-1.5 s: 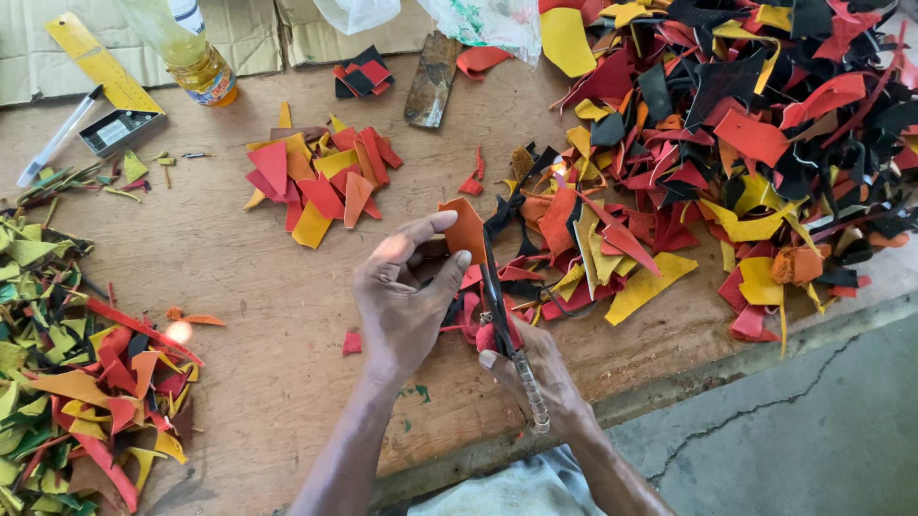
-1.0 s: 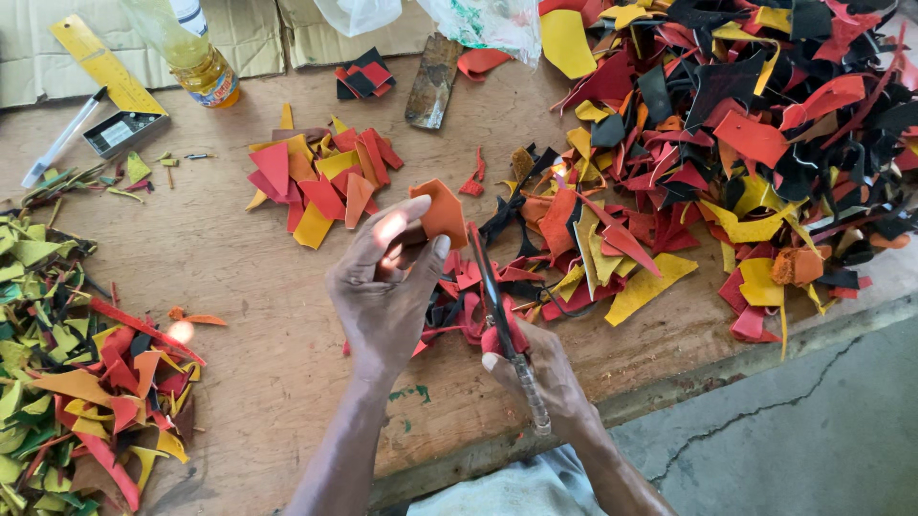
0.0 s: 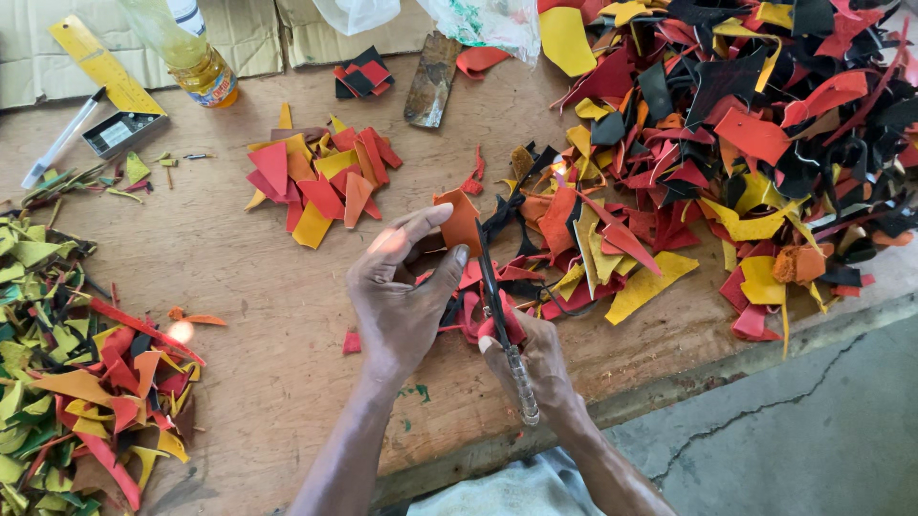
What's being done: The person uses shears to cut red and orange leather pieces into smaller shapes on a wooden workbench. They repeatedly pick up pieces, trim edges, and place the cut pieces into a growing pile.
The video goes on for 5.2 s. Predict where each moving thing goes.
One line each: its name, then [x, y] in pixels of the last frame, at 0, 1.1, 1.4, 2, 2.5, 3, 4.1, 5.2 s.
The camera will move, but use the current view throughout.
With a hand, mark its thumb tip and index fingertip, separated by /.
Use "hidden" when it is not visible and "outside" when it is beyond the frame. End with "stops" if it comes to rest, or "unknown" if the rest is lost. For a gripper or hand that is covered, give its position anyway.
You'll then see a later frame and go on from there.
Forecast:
shears with wrapped handles: [498, 315] [500, 313] [511, 312] [506, 315] [514, 315] [610, 302] [625, 309] [589, 313]
orange leather piece: [459, 222] [467, 229] [484, 243] [479, 248] [489, 261] [362, 202] [348, 200] [348, 200]
wide red leather strip: hidden hidden hidden hidden hidden [535, 345] [505, 253] [497, 218]
left hand: [461, 254]/[443, 209] [472, 260]/[459, 214] [486, 279]/[477, 231] [485, 282]/[474, 231] [496, 294]/[487, 243] [375, 231]/[341, 183] [479, 255]/[488, 257] [482, 233]/[490, 231]
right hand: [487, 340]/[493, 344] [484, 339]/[487, 344] [488, 334]/[494, 334] [487, 335]/[496, 347] [496, 335]/[512, 357] [581, 326]/[578, 332] [598, 324]/[593, 330] [569, 345]/[569, 349]

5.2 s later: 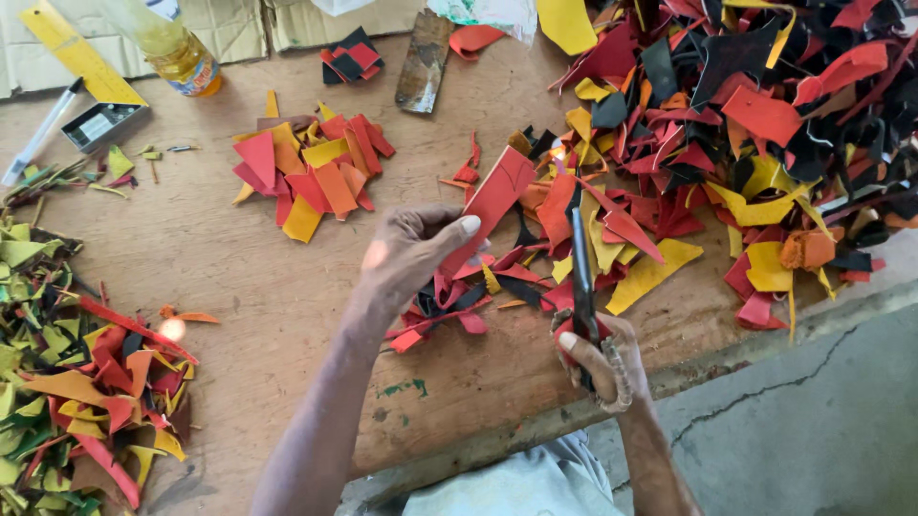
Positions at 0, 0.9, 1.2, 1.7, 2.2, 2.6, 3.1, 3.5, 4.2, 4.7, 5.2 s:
shears with wrapped handles: [584, 304] [522, 313] [518, 316] [514, 313] [511, 318] [503, 314] [559, 289] [583, 290] [589, 291] stops
wide red leather strip: [488, 208] [480, 247] [477, 248] [478, 250] [473, 258] [467, 277] [439, 234] [469, 245] [350, 158] stops
red leather rectangle: hidden hidden hidden hidden hidden hidden [476, 244] [481, 248] [308, 147] stops
tangle of red and black leather trimmings: [445, 304] [445, 304] [445, 304] [445, 304] [445, 304] [445, 304] [445, 304] [445, 304] [465, 298] [454, 314] [432, 303]
left hand: [473, 225]/[481, 222] [463, 253]/[475, 255] [461, 252]/[474, 256] [465, 252]/[476, 256] [466, 258]/[476, 265] [468, 270]/[473, 285] [450, 251]/[451, 214] [470, 257]/[469, 236] [452, 300]/[448, 270] [466, 272]/[462, 252] [456, 256]/[450, 243]
right hand: [563, 336]/[564, 340] [514, 348]/[528, 345] [507, 352]/[523, 347] [507, 346]/[521, 345] [504, 346]/[518, 352] [504, 349]/[512, 354] [538, 317]/[541, 323] [560, 312]/[560, 324] [565, 311]/[560, 321] stops

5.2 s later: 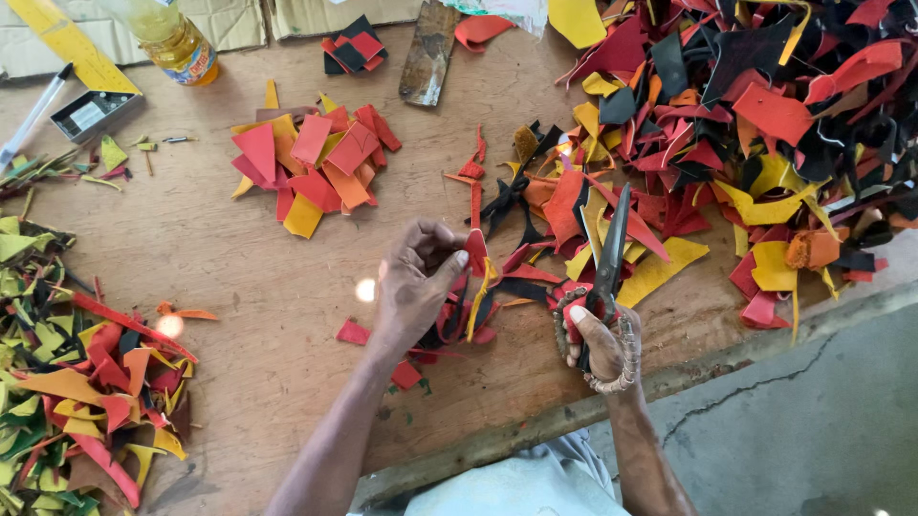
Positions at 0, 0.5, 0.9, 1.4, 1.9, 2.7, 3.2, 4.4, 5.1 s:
shears with wrapped handles: [602, 290] [603, 291] [603, 290] [602, 291] [603, 294] [607, 296] [656, 309] [627, 311] [630, 305]
small pinkish-red leather piece: [475, 252] [457, 241] [379, 178] [348, 138] stops
narrow pointed red leather strip: hidden hidden hidden hidden hidden hidden hidden [519, 224] [492, 224]
tangle of red and black leather trimmings: [452, 312] [452, 312] [452, 312] [441, 318] [423, 327] [438, 329] [426, 354] stops
bunch of red, yellow and black leather scraps: [574, 214] [574, 214] [574, 214] [574, 214] [574, 214] [574, 214] [572, 216] [526, 268] [525, 272]
left hand: [464, 255]/[458, 242] [448, 268]/[455, 224] [388, 234]/[370, 182] [443, 326]/[447, 292] [415, 293]/[411, 290] [449, 305]/[436, 270] [532, 265]/[529, 219] [496, 267]/[488, 251] [486, 259]/[484, 220]
right hand: [578, 311]/[572, 315] [578, 312]/[572, 318] [577, 309]/[572, 319] [574, 302]/[569, 313] [577, 309]/[573, 320] [581, 311]/[574, 316] [620, 321]/[614, 323] [594, 324]/[591, 324] [599, 319]/[594, 322]

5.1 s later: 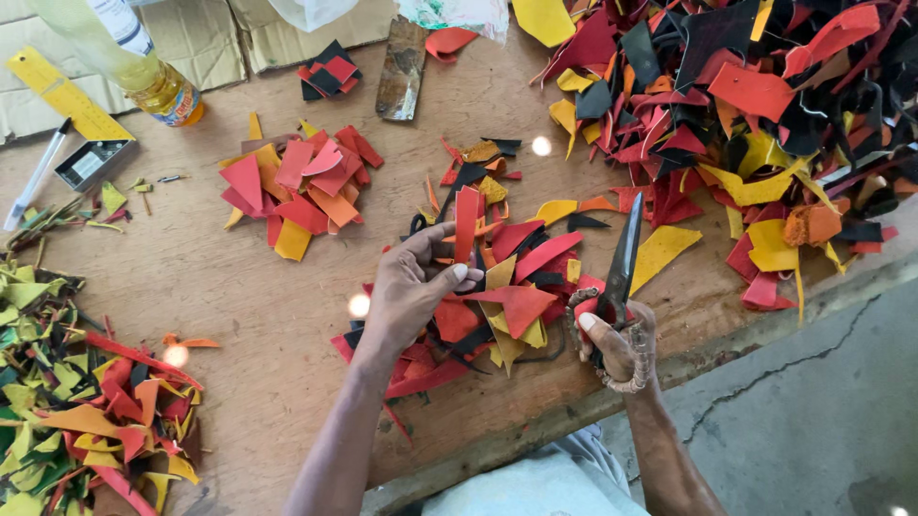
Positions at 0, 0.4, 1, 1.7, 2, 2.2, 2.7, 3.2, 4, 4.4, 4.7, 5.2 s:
shears with wrapped handles: [615, 298] [615, 297] [619, 295] [555, 316] [513, 319] [502, 320] [503, 312] [504, 317] [518, 325] [487, 328] [487, 326] [490, 317]
narrow pointed red leather strip: [466, 229] [454, 240] [444, 249] [442, 226] [422, 228] [432, 235] [435, 236] [424, 236] [409, 249] [422, 237] stops
left hand: [463, 265]/[459, 226] [460, 262]/[456, 242] [446, 259]/[432, 233] [428, 252]/[426, 239] [426, 248]/[418, 237] [438, 261]/[424, 248] [438, 263]/[422, 243] [429, 258]/[416, 238] [423, 264]/[396, 222] [435, 273]/[418, 242] [436, 267]/[416, 229] [440, 268]/[421, 231]
right hand: [585, 315]/[581, 318] [589, 313]/[583, 313] [590, 314]/[584, 312] [533, 347]/[535, 343] [496, 361]/[508, 354] [485, 361]/[494, 353] [481, 343]/[496, 356] [484, 348]/[494, 355] [501, 370]/[504, 366] [466, 372]/[487, 368] [463, 367]/[479, 358] [472, 351]/[486, 361]

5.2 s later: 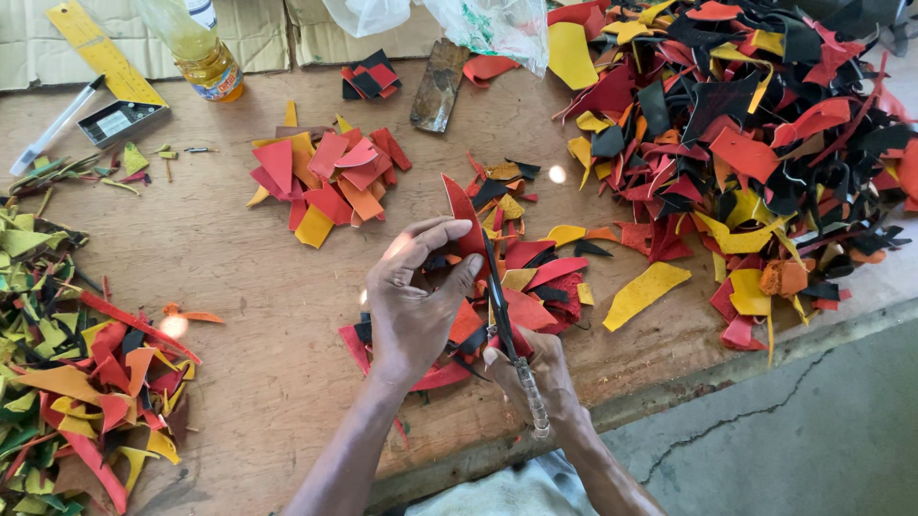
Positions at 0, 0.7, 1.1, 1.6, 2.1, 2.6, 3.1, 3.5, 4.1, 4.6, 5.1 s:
shears with wrapped handles: [502, 321] [509, 316] [533, 318] [540, 317] [532, 318] [498, 322] [500, 324] [498, 320] [505, 325] [520, 335] [520, 322]
narrow pointed red leather strip: [466, 228] [484, 244] [463, 268] [453, 257] [443, 253] [471, 257] [475, 273] [478, 277] [487, 282] [460, 243] [477, 254]
left hand: [477, 263]/[465, 226] [492, 278]/[485, 247] [452, 274]/[472, 262] [441, 258]/[417, 206] [447, 261]/[439, 230] [472, 272]/[462, 224] [474, 287]/[468, 242] [477, 289]/[473, 241] [486, 291]/[479, 243] [449, 254]/[435, 245] [418, 251]/[423, 223]
right hand: [484, 351]/[494, 363] [489, 339]/[497, 356] [512, 340]/[517, 362] [519, 334]/[516, 351] [509, 337]/[518, 358] [472, 355]/[481, 346] [475, 350]/[485, 349] [478, 343]/[483, 352] [484, 347]/[488, 367] [498, 374]/[497, 369] [501, 343]/[505, 357]

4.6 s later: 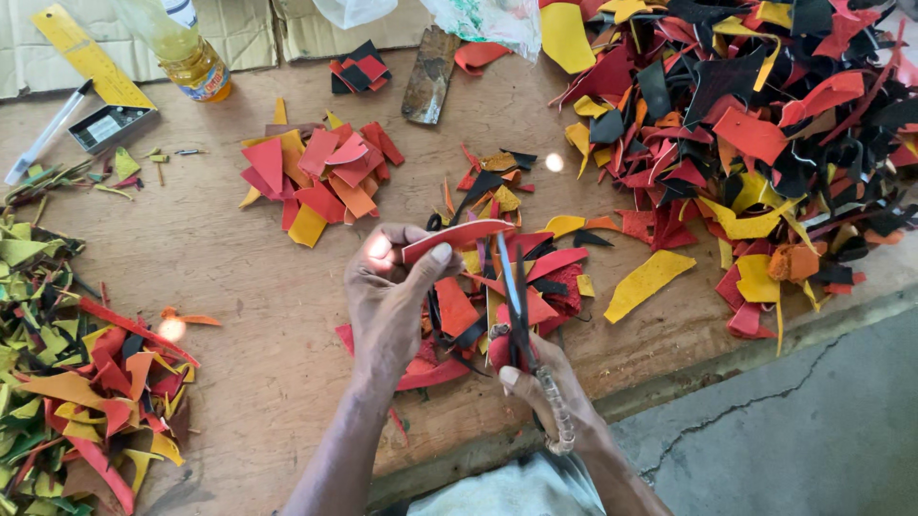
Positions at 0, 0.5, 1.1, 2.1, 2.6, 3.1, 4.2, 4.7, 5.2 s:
shears with wrapped handles: [521, 330] [521, 316] [516, 315] [545, 314] [593, 304] [574, 300] [569, 299] stops
narrow pointed red leather strip: [456, 238] [473, 248] [459, 255] [441, 230] [336, 180] stops
broad angular red leather piece: [455, 307] [455, 307] [455, 307] [455, 307] [455, 307] [458, 277] [437, 233] [455, 266] [470, 235]
left hand: [444, 249]/[430, 240] [411, 247]/[416, 218] [474, 253]/[475, 241] [445, 222]/[444, 214] [457, 315]/[450, 278] [428, 295]/[441, 277] [441, 260]/[432, 232] [451, 253]/[453, 252] [478, 273]/[459, 205]
right hand: [498, 370]/[498, 364] [501, 338]/[506, 351] [495, 342]/[499, 355] [526, 344]/[530, 355] [568, 326]/[566, 331] [553, 325]/[555, 334] [549, 322]/[551, 333] [546, 324]/[545, 329] [545, 325]/[549, 337]

